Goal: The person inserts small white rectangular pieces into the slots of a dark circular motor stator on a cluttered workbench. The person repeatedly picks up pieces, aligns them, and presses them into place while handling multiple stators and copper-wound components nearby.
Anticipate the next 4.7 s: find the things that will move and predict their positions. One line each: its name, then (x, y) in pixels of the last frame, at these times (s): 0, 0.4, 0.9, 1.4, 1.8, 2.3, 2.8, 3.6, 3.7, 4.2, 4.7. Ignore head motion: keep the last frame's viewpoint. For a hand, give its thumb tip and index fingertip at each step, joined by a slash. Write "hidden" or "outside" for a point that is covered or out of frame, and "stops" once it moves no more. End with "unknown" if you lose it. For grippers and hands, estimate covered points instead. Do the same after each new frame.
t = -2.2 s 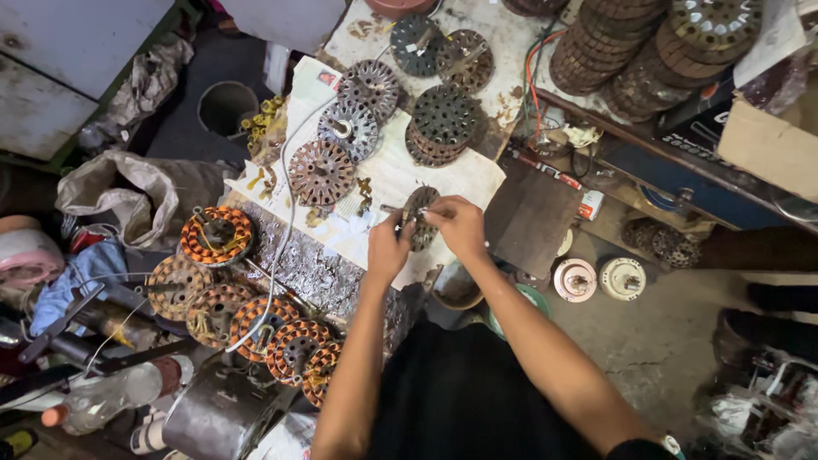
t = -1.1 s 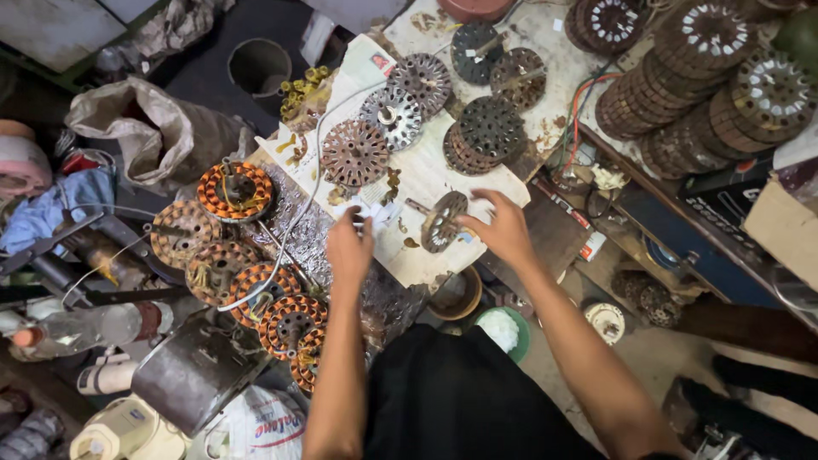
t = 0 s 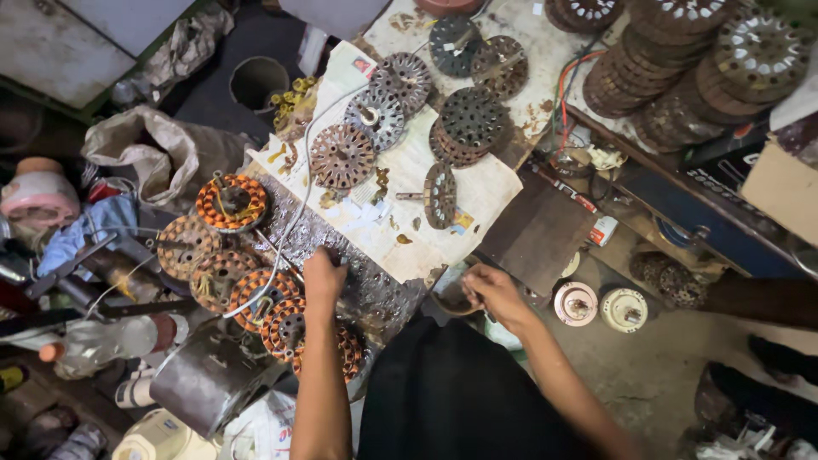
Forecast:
dark round stator with shaft: (440, 195) (440, 195) (440, 195) (440, 195) (440, 195) (426, 225) (416, 232) (413, 241) (411, 245) (402, 246) (384, 266)
thin metal rod tool: (482, 302) (456, 289) (472, 293) (476, 295) (479, 297) (486, 293) (430, 230) hidden hidden hidden hidden
small white rectangular piece: hidden hidden (456, 291) (446, 297) (462, 294) (470, 285) (414, 228) hidden hidden hidden hidden
left hand: (344, 263)/(334, 261) (429, 274)/(426, 271) (455, 295)/(456, 284) (449, 291)/(446, 295) (438, 222)/(436, 226) (412, 221)/(400, 213) (406, 235)/(401, 223) (402, 248)/(397, 232) (402, 251)/(399, 235) (407, 248)/(396, 235) (378, 270)/(370, 260)
right hand: (467, 277)/(465, 282) (455, 296)/(447, 285) (464, 298)/(465, 291) (457, 305)/(457, 293) (471, 296)/(472, 290) (478, 295)/(481, 288) (419, 231)/(423, 225) (420, 244)/(423, 215) (415, 248)/(408, 212) (413, 244)/(404, 221) (387, 268)/(376, 251)

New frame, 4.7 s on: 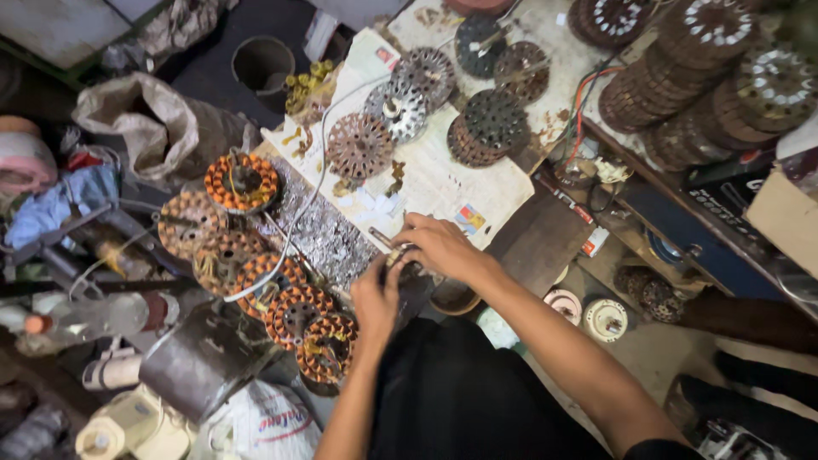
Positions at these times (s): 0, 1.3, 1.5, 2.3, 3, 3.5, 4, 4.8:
dark round stator with shaft: (404, 259) (387, 268) (387, 268) (387, 268) (387, 268) (387, 268) (387, 268) (387, 261)
thin metal rod tool: hidden hidden hidden hidden hidden (481, 361) (428, 306) hidden
small white rectangular piece: hidden hidden hidden (455, 281) (472, 334) (460, 361) (410, 305) (380, 251)
left hand: (397, 263)/(388, 252) (370, 224)/(367, 203) (366, 217)/(367, 202) (452, 286)/(451, 274) (469, 340)/(467, 329) (453, 349)/(453, 352) (397, 303)/(383, 287) (362, 261)/(363, 245)
right hand: (406, 262)/(396, 244) (513, 288)/(517, 279) (514, 312)/(521, 304) (462, 299)/(457, 274) (476, 332)/(474, 325) (468, 369)/(465, 351) (416, 308)/(417, 298) (380, 264)/(380, 228)

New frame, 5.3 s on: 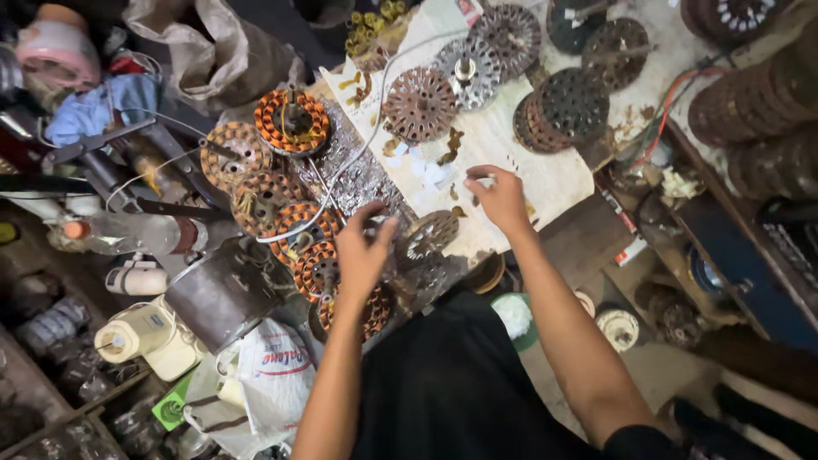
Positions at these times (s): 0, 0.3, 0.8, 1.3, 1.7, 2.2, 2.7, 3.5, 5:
thin metal rod tool: hidden hidden (499, 219) (472, 319) hidden hidden hidden hidden hidden
small white rectangular piece: hidden hidden (462, 224) (435, 331) (439, 353) (450, 358) (473, 320) (444, 227) hidden
left hand: (394, 219)/(383, 200) (374, 248)/(368, 238) (409, 275)/(410, 264) (432, 333)/(431, 322) (433, 362)/(435, 356) (448, 364)/(446, 354) (474, 324)/(474, 318) (421, 236)/(421, 219) (407, 240)/(400, 227)
right hand: (465, 184)/(466, 175) (433, 177)/(438, 160) (470, 225)/(466, 225) (471, 326)/(473, 316) (450, 366)/(446, 345) (460, 357)/(459, 349) (481, 321)/(484, 313) (443, 229)/(448, 230) (419, 239)/(418, 219)

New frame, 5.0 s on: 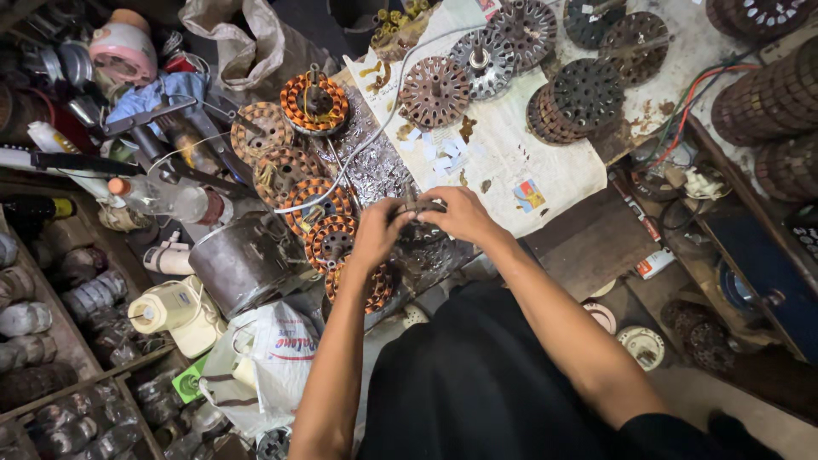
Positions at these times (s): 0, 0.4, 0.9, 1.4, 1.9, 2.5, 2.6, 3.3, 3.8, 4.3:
thin metal rod tool: hidden hidden hidden (502, 178) (502, 198) (502, 226) (491, 227) (476, 264) (465, 275) (491, 293)
small white rectangular piece: hidden hidden hidden hidden (444, 158) (471, 208) (461, 231) (439, 272) (445, 276) (445, 291)
left hand: (411, 214)/(405, 202) (408, 216)/(405, 203) (409, 222)/(401, 201) (411, 218)/(404, 208) (394, 226)/(386, 210) (416, 259)/(407, 243) (436, 267)/(428, 247) (432, 275)/(432, 274) (439, 283)/(440, 274) (442, 290)/(441, 285)
right hand: (422, 215)/(424, 197) (438, 222)/(444, 211) (460, 178)/(460, 167) (448, 161)/(447, 156) (451, 157)/(456, 151) (473, 209)/(472, 209) (463, 232)/(459, 225) (470, 269)/(467, 259) (454, 282)/(448, 268) (452, 294)/(455, 286)

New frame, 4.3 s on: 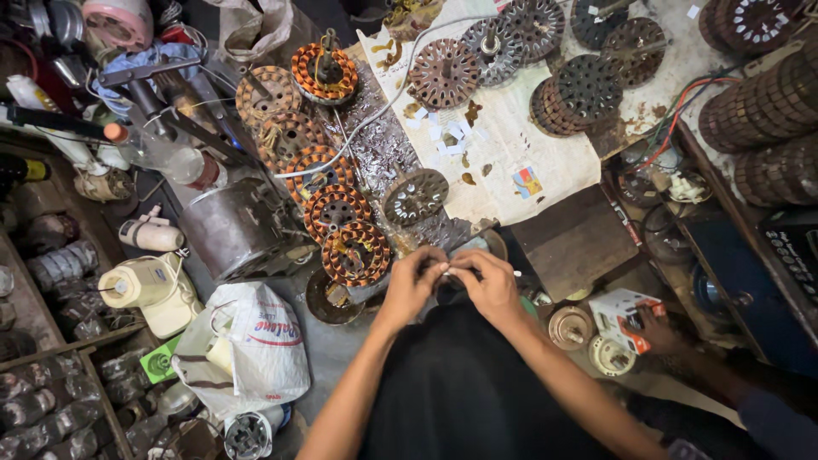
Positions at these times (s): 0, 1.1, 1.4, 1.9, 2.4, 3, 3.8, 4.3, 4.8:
thin metal rod tool: (492, 271) hidden hidden hidden hidden hidden hidden (463, 240) (460, 267)
small white rectangular piece: (446, 268) (443, 249) (433, 197) (421, 190) hidden hidden hidden hidden hidden
left hand: (443, 267)/(442, 263) (438, 249)/(434, 241) (404, 188)/(396, 167) (399, 194)/(398, 183) (395, 200)/(394, 189) (412, 205)/(397, 190) (410, 206)/(400, 187) (431, 261)/(424, 249) (431, 277)/(430, 269)
right hand: (453, 271)/(457, 264) (450, 255)/(448, 248) (436, 200)/(440, 199) (419, 199)/(436, 182) (418, 199)/(416, 174) (436, 188)/(432, 166) (462, 163)/(460, 158) (446, 254)/(450, 232) (448, 277)/(444, 268)

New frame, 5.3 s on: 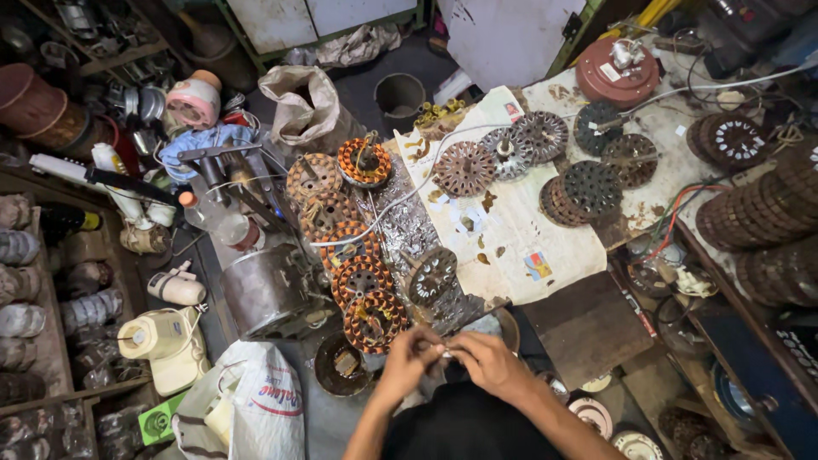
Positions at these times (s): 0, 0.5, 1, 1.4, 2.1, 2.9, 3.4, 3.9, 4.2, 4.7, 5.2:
dark round stator with shaft: (431, 276) (431, 276) (435, 275) (426, 271) (425, 271) (430, 261) (424, 266) (426, 259) (429, 267) (434, 261) (435, 260)
thin metal rod tool: hidden hidden hidden hidden hidden hidden hidden hidden (505, 209) (491, 247) (472, 299)
small white rectangular piece: (446, 353) (458, 345) (455, 274) (438, 265) hidden hidden hidden hidden hidden hidden hidden
left hand: (442, 347)/(441, 346) (456, 345)/(456, 338) (427, 261)/(424, 248) (421, 269)/(420, 257) (416, 273)/(413, 261) (435, 261)/(429, 252) (420, 268)/(414, 256) (415, 263)/(409, 252) (415, 261)/(412, 245) (426, 253)/(419, 232) (453, 295)/(447, 284)
right hand: (454, 356)/(454, 346) (465, 353)/(464, 343) (451, 274)/(453, 272) (441, 267)/(446, 266) (434, 273)/(438, 248) (443, 267)/(441, 255) (439, 272)/(440, 265) (447, 257)/(446, 247) (493, 212)/(504, 205) (482, 223)/(488, 223) (459, 303)/(459, 294)

